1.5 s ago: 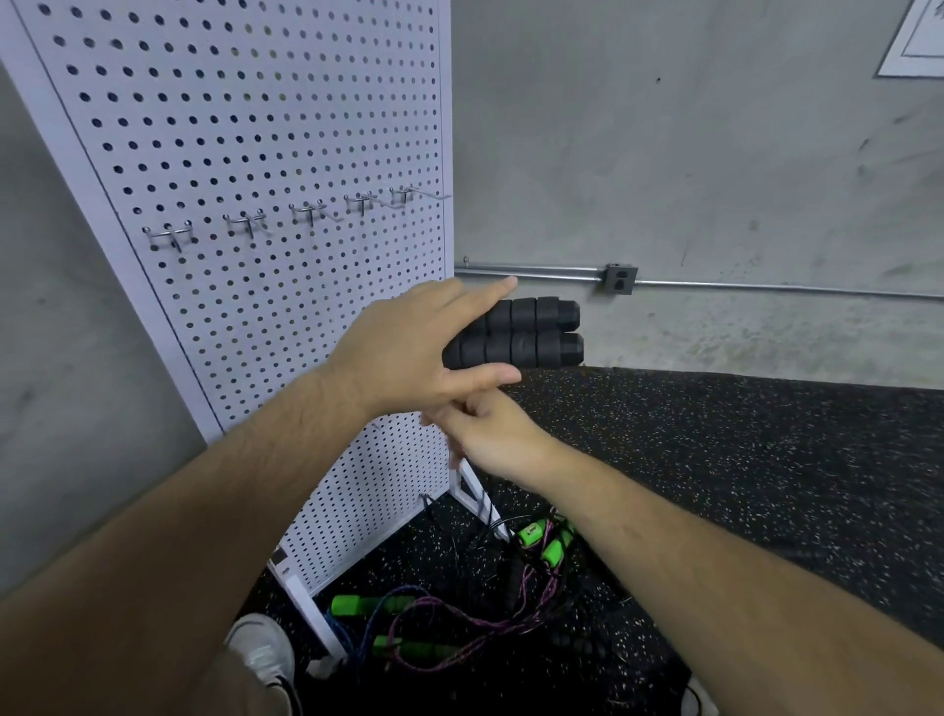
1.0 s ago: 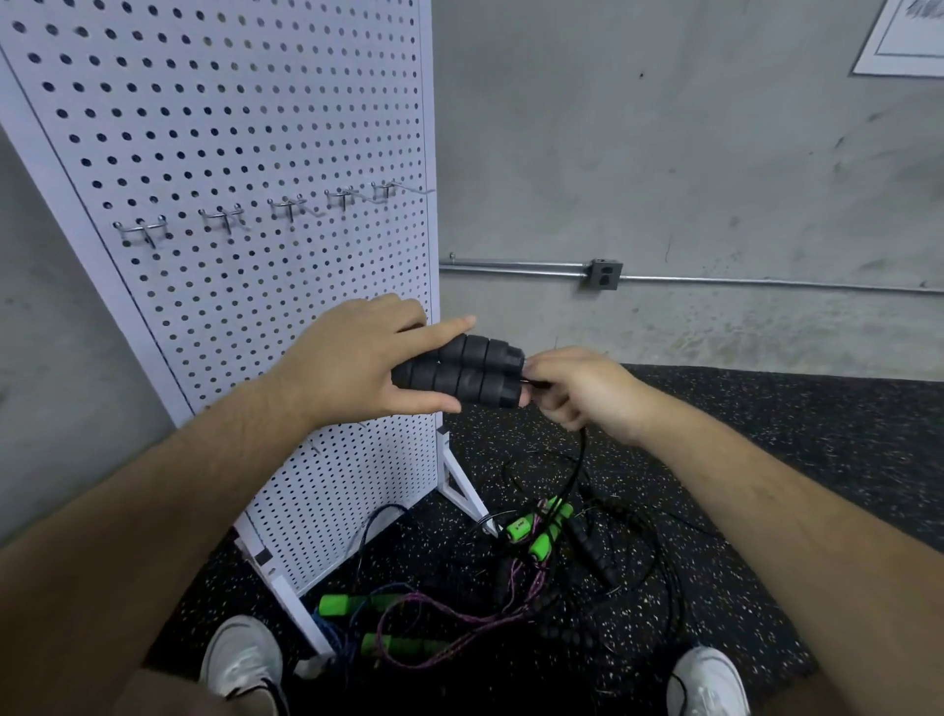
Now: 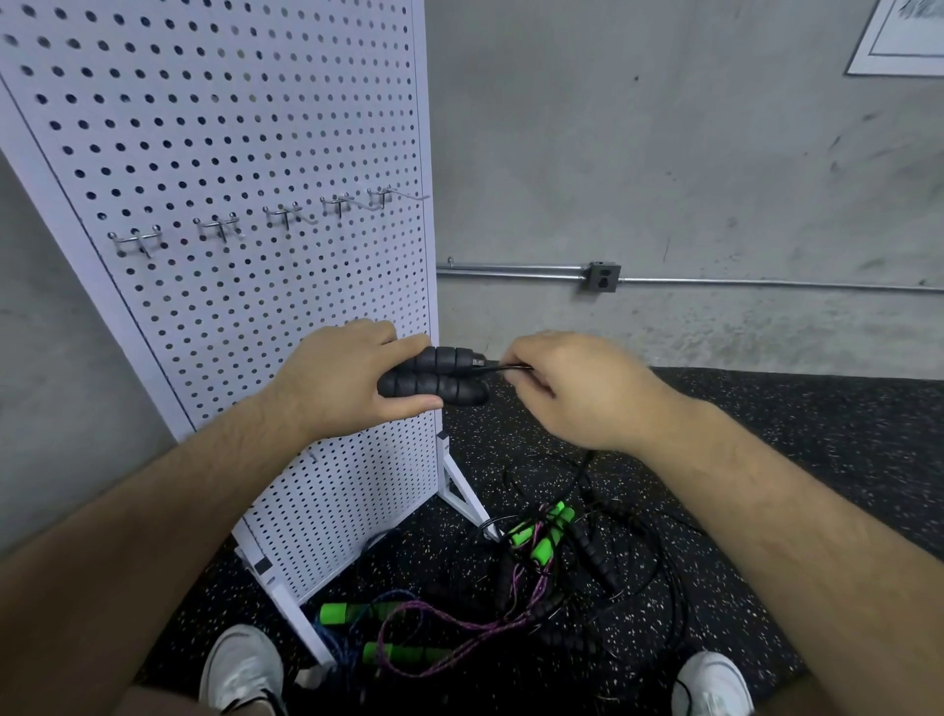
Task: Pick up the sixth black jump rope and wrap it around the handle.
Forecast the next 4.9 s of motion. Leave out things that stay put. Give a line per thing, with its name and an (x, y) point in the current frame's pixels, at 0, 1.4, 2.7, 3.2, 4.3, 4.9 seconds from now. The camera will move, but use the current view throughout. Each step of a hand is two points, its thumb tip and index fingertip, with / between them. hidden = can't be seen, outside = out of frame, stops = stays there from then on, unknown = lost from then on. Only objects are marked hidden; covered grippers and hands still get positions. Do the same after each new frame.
black jump rope with foam handles: (435, 375) (437, 360) (439, 337) (467, 379) (470, 332) (465, 367)
left hand: (438, 398)/(424, 344) (440, 385)/(418, 335) (449, 366)/(421, 312) (478, 413)/(459, 355) (465, 365)/(453, 297) (451, 404)/(455, 338)
right hand: (505, 371)/(508, 378) (486, 386)/(492, 409) (459, 434)/(490, 466) (511, 362)/(516, 381) (475, 395)/(472, 429) (532, 344)/(536, 373)

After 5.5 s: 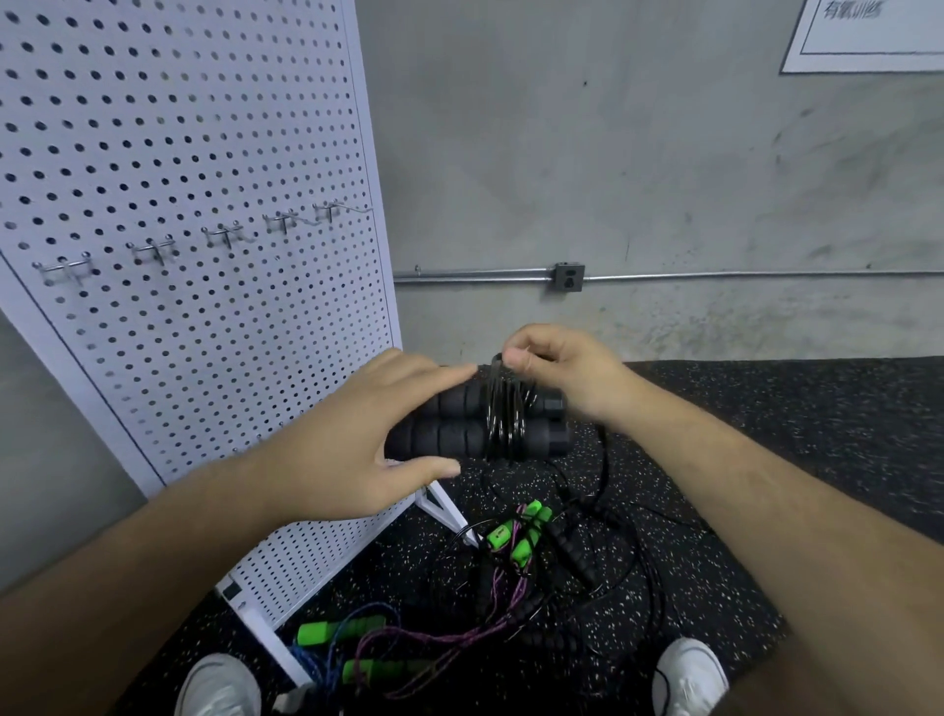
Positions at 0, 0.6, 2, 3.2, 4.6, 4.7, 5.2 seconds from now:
black jump rope with foam handles: (479, 416) (410, 364) (433, 354) (493, 409) (439, 424) (458, 441) (494, 385)
left hand: (459, 464)/(475, 368) (399, 398)/(394, 325) (423, 401)/(415, 343) (468, 464)/(470, 375) (426, 457)/(440, 397) (434, 467)/(452, 408) (471, 432)/(459, 347)
right hand: (500, 362)/(501, 373) (419, 434)/(427, 467) (425, 427)/(422, 471) (516, 371)/(514, 384) (470, 391)/(481, 399) (479, 378)/(484, 383) (491, 418)/(495, 444)

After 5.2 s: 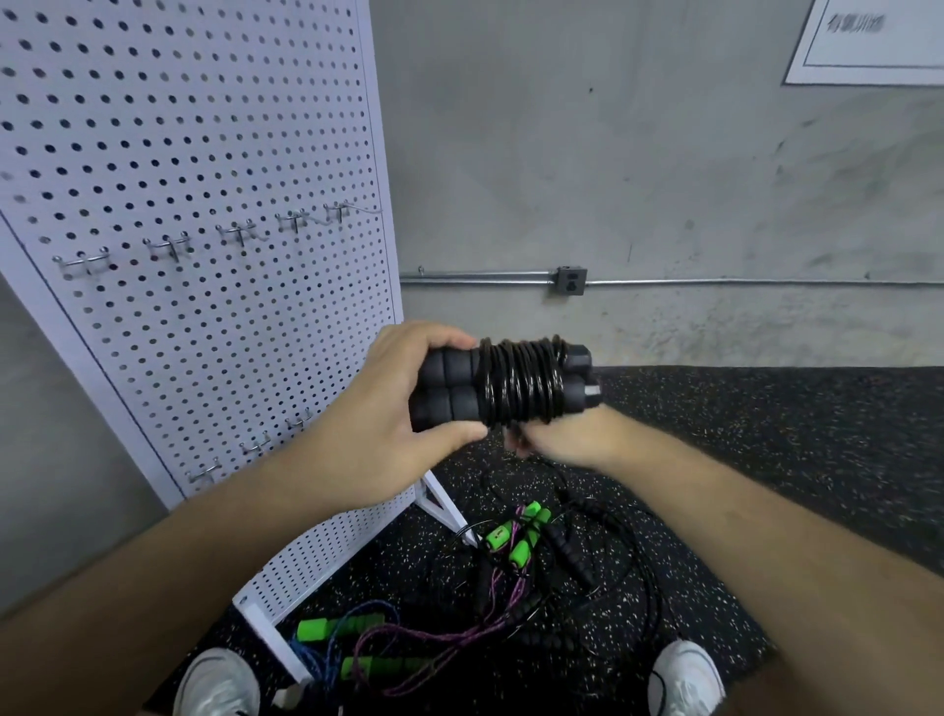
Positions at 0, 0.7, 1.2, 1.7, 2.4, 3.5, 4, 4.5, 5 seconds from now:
black jump rope with foam handles: (501, 384) (426, 328) (425, 318) (442, 319) (420, 325) (428, 330) (402, 311) (409, 313) (407, 324)
left hand: (480, 429)/(470, 346) (421, 352)/(406, 303) (419, 353)/(406, 283) (435, 350)/(452, 305) (400, 352)/(424, 285) (430, 366)/(432, 290) (399, 326)/(394, 262) (409, 345)/(404, 278) (415, 353)/(403, 286)
right hand: (497, 416)/(501, 443) (423, 403)/(433, 394) (423, 375)/(437, 330) (418, 391)/(417, 325) (470, 370)/(464, 356) (439, 371)/(441, 377) (455, 352)/(448, 318) (433, 355)/(430, 337) (432, 364)/(431, 347)

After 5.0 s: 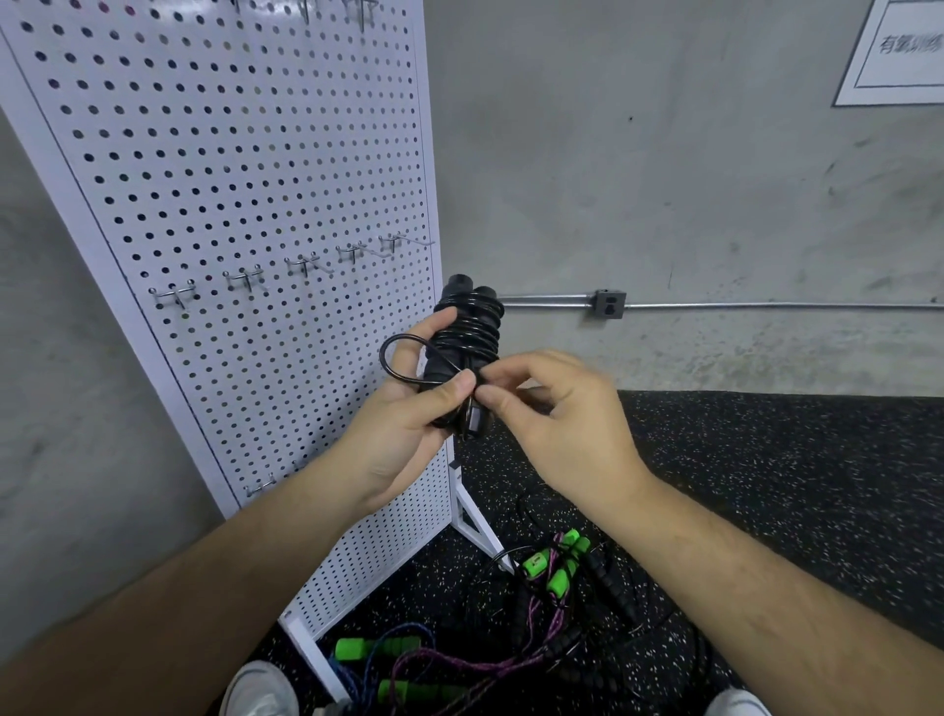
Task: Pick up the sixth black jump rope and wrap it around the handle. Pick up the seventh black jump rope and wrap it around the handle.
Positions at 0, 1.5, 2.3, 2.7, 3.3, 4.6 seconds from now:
black jump rope with foam handles: (463, 354) (458, 449) (436, 650) outside outside hidden
black jump rope with foam handles: (652, 568) (652, 568) (652, 568) (652, 568) (652, 568) (645, 591)
left hand: (471, 382)/(460, 317) (440, 481)/(450, 420) (453, 673)/(424, 617) outside outside/(521, 715) (608, 701)/(594, 673)
right hand: (487, 392)/(486, 376) (444, 468)/(466, 447) (429, 706)/(448, 655) outside outside (601, 666)/(591, 659)

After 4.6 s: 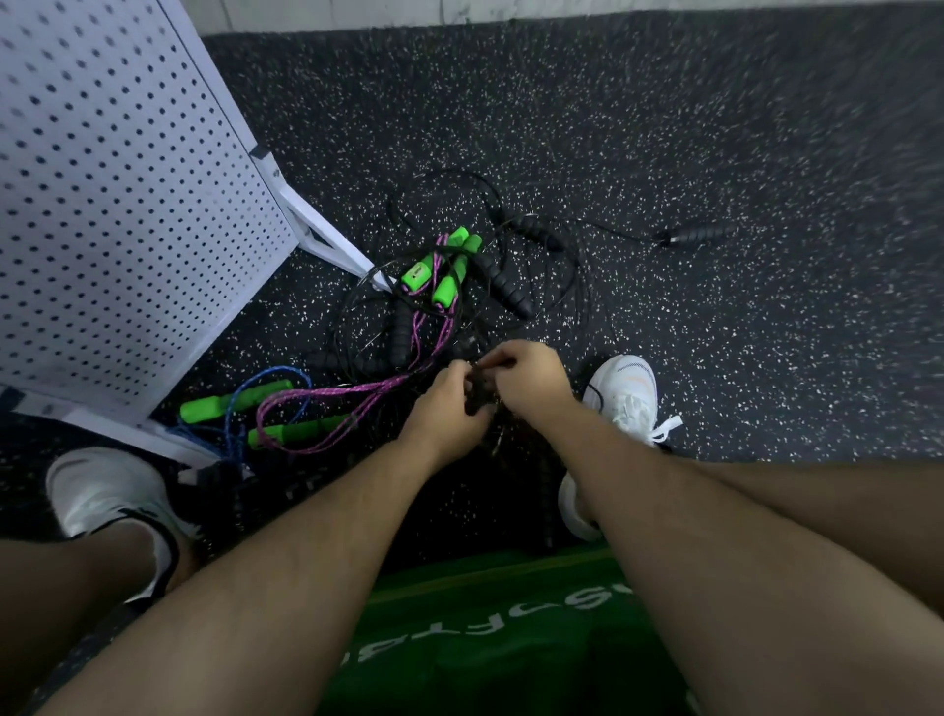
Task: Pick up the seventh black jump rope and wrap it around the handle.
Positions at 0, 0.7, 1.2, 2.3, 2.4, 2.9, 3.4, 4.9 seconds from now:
black jump rope with foam handles: (543, 281) (504, 229) (494, 139) (420, 71) (416, 50) outside outside outside
left hand: (497, 402)/(483, 379) (487, 201)/(475, 242) (458, 122)/outside outside outside unknown
right hand: (491, 370)/(480, 366) (484, 92)/(474, 90) outside outside outside outside outside unknown

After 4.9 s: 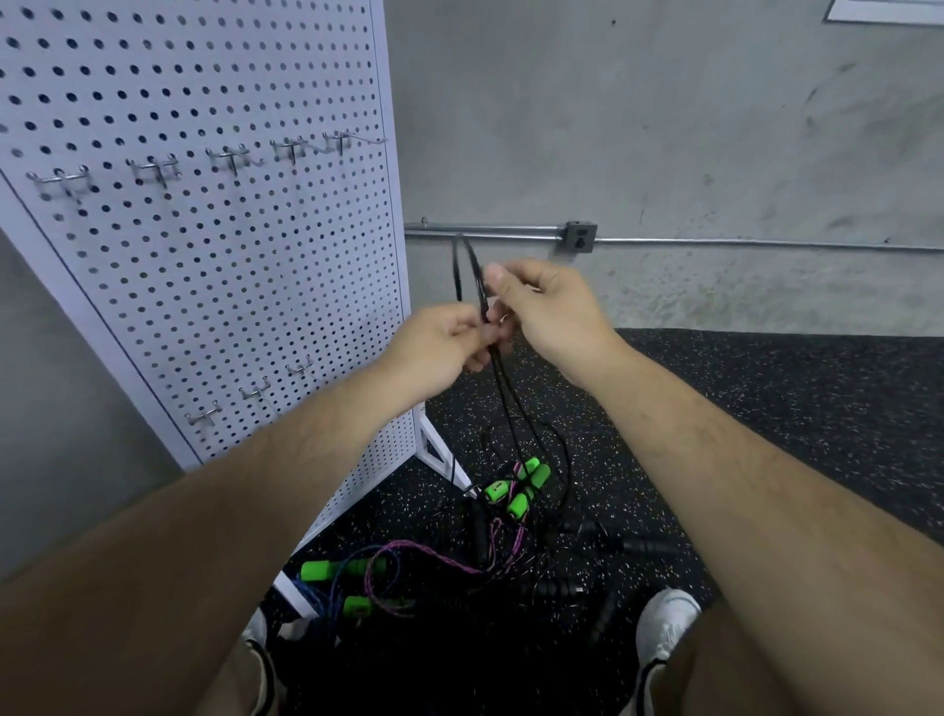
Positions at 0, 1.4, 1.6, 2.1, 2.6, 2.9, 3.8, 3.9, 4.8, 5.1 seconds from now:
black jump rope with foam handles: (493, 347) (462, 363) (453, 372) (447, 380) (462, 407) (461, 410) (458, 358) (459, 357) (460, 371) (448, 340)
left hand: (492, 332)/(497, 345) (467, 316)/(480, 326) (472, 336)/(478, 349) (450, 276)/(465, 292) (465, 333)/(471, 350) (476, 354)/(481, 362) (442, 286)/(443, 303) (439, 280)/(439, 298) (436, 385)/(444, 330) (418, 366)/(413, 325)
right hand: (493, 280)/(484, 283) (469, 301)/(464, 311) (470, 275)/(466, 284) (453, 335)/(462, 347) (465, 310)/(461, 314) (478, 293)/(480, 301) (440, 371)/(447, 348) (440, 364)/(444, 348) (433, 385)/(449, 354) (466, 378)/(475, 292)

